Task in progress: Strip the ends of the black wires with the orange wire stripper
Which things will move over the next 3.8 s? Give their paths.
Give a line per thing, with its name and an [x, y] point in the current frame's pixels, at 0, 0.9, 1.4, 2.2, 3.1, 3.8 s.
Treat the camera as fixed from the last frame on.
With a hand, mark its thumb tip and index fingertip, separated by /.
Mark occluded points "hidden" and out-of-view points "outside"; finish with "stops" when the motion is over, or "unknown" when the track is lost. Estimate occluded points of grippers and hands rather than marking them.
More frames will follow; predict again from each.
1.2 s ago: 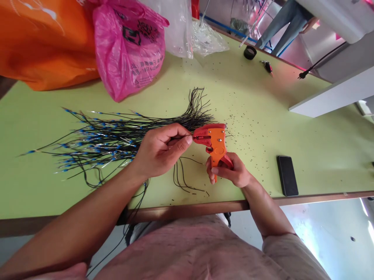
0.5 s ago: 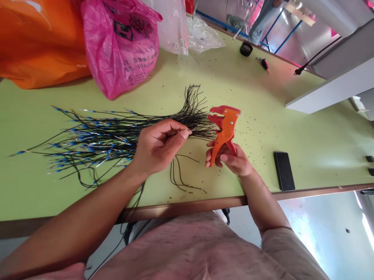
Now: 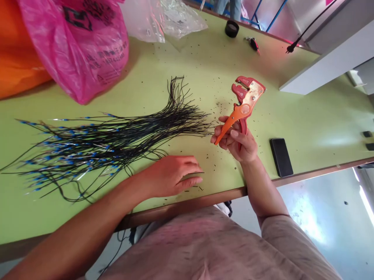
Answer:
orange wire stripper: [243, 107] [239, 107] [210, 125] [201, 134] [200, 136] [250, 104]
single black wire: hidden [190, 136] [160, 121] [161, 126] [156, 134] [197, 161]
left hand: [200, 178]/[201, 177] [195, 136]/[195, 137] [170, 118]/[168, 122] [176, 126]/[172, 129] [174, 136]/[165, 141] [196, 158]/[196, 163]
right hand: [231, 132]/[220, 120] [222, 133]/[216, 122] [213, 146]/[208, 145] [206, 157]/[192, 151] [199, 158]/[198, 164] [239, 123]/[228, 118]

